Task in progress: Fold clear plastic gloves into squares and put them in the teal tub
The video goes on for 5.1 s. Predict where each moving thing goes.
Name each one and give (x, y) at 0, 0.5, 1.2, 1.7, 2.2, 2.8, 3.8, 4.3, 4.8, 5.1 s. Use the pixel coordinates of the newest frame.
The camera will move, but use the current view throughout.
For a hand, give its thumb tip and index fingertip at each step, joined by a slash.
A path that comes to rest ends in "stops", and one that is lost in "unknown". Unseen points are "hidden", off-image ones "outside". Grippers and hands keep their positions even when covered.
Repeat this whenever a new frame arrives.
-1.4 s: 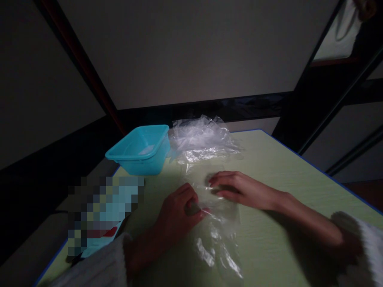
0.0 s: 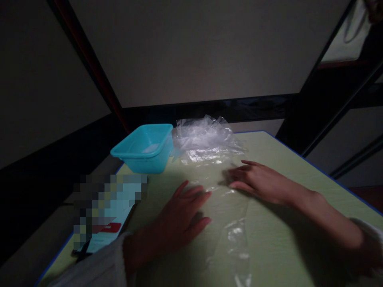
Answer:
clear plastic glove: (215, 217) (216, 218) (215, 219) (216, 219) (215, 219) (212, 219) (214, 225) stops
left hand: (206, 219)/(213, 200) (209, 227)/(209, 193) (209, 236)/(211, 195) (208, 244)/(214, 198) (206, 220)/(209, 200) (184, 182)/(188, 175) (192, 199)/(197, 187) (206, 213)/(211, 186) (207, 222)/(213, 189) (208, 223)/(211, 189)
right hand: (228, 187)/(224, 180) (220, 209)/(210, 178) (222, 214)/(213, 178) (229, 220)/(216, 180) (228, 177)/(223, 172) (227, 175)/(219, 173) (244, 176)/(229, 178) (225, 213)/(209, 180) (227, 214)/(211, 182) (231, 209)/(216, 178)

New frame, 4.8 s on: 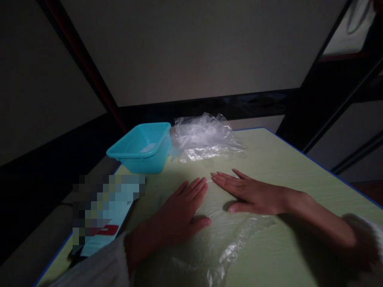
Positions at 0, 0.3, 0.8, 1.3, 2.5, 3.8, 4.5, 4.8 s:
clear plastic glove: (214, 224) (215, 224) (213, 225) (213, 228) (215, 220) (215, 208) (215, 211) (215, 212)
left hand: (206, 222)/(212, 188) (207, 223)/(210, 188) (206, 215)/(206, 181) (210, 223)/(207, 190) (199, 211)/(206, 207) (204, 215)/(202, 220) (202, 213)/(205, 194) (203, 215)/(206, 198)
right hand: (227, 213)/(210, 181) (231, 208)/(215, 177) (236, 206)/(220, 171) (211, 228)/(202, 183) (234, 186)/(227, 166) (228, 231)/(207, 191) (226, 239)/(202, 189) (229, 243)/(203, 187)

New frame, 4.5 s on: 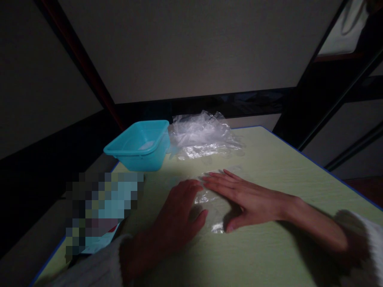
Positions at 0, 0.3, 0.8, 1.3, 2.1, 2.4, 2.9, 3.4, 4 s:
clear plastic glove: (214, 206) (214, 208) (214, 204) (209, 218) (214, 215) (216, 218) (224, 227) (213, 223) (207, 222)
left hand: (201, 209)/(204, 190) (202, 211)/(205, 195) (193, 201)/(199, 186) (193, 196)/(193, 180) (210, 227)/(207, 188) (215, 237)/(214, 191) (232, 279)/(233, 211) (194, 195)/(202, 181) (196, 186)/(199, 185)
right hand: (224, 233)/(201, 185) (227, 237)/(202, 183) (225, 182)/(213, 172) (225, 198)/(219, 202) (224, 190)/(217, 191) (225, 186)/(221, 190) (224, 186)/(215, 185) (226, 202)/(228, 208) outside

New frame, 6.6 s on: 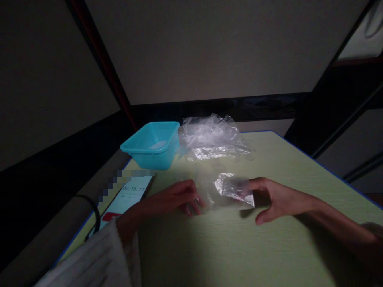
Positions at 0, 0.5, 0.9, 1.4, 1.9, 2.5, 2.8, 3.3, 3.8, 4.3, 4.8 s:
clear plastic glove: (220, 190) (212, 189) (213, 189) (213, 193) (212, 192) (212, 195) (211, 195) (209, 191) (209, 191) (210, 194) (212, 195)
left hand: (203, 196)/(195, 200) (198, 186)/(188, 189) (198, 194)/(189, 186) (194, 205)/(191, 188) (195, 204)/(186, 173) (191, 193)/(179, 165) (190, 188)/(180, 163) (187, 184)/(182, 164) (184, 185)/(181, 164) (209, 207)/(209, 185) (200, 201)/(207, 182)
right hand: (254, 225)/(241, 204) (232, 191)/(243, 194) (232, 191)/(240, 194) (234, 195)/(240, 195) (237, 191)/(229, 171) (236, 190)/(224, 173) (233, 186)/(224, 172) (232, 188)/(229, 170) (231, 190)/(226, 174) (220, 207)/(210, 184) (229, 195)/(216, 176)

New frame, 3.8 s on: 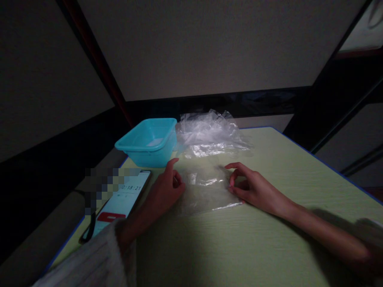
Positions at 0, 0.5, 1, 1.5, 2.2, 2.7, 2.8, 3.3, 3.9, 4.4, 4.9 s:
clear plastic glove: (207, 189) (209, 192) (211, 193) (215, 187) (212, 186) (213, 195) (214, 195) (215, 197) (211, 196) (209, 195) (220, 195)
left hand: (182, 183)/(179, 161) (207, 205)/(208, 182) (198, 198)/(205, 179) (217, 237)/(228, 201) (224, 262)/(236, 213) (202, 210)/(209, 183) (205, 215)/(208, 185) (209, 223)/(209, 184) (208, 208)/(207, 181) (202, 195)/(193, 174) (212, 221)/(218, 193)
right hand: (230, 188)/(225, 171) (219, 205)/(208, 181) (228, 192)/(214, 174) (246, 183)/(225, 174) (245, 181)/(227, 174) (230, 205)/(214, 180) (231, 209)/(215, 181) (235, 221)/(217, 179) (217, 216)/(211, 178) (219, 206)/(217, 173) (236, 219)/(231, 215)

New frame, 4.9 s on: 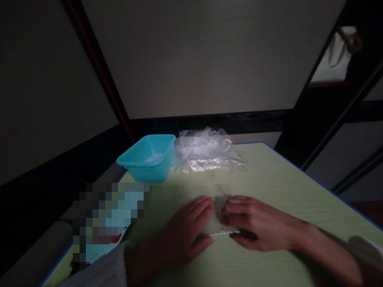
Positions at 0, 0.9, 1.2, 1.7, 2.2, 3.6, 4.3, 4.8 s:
clear plastic glove: (217, 210) (216, 197) (226, 207) (224, 221) (210, 221) (215, 214) (220, 217) (215, 219)
left hand: (208, 239)/(215, 209) (202, 223)/(214, 202) (200, 222)/(210, 218) (196, 200)/(207, 208) (189, 196)/(184, 182) (191, 203)/(199, 195) (215, 249)/(223, 237) (200, 217)/(208, 212)
right hand: (232, 237)/(227, 232) (232, 195)/(229, 203) (238, 186)/(241, 198) (225, 187)/(232, 197) (233, 214)/(227, 197) (232, 232)/(218, 187) (229, 245)/(213, 194) (250, 251)/(239, 239)

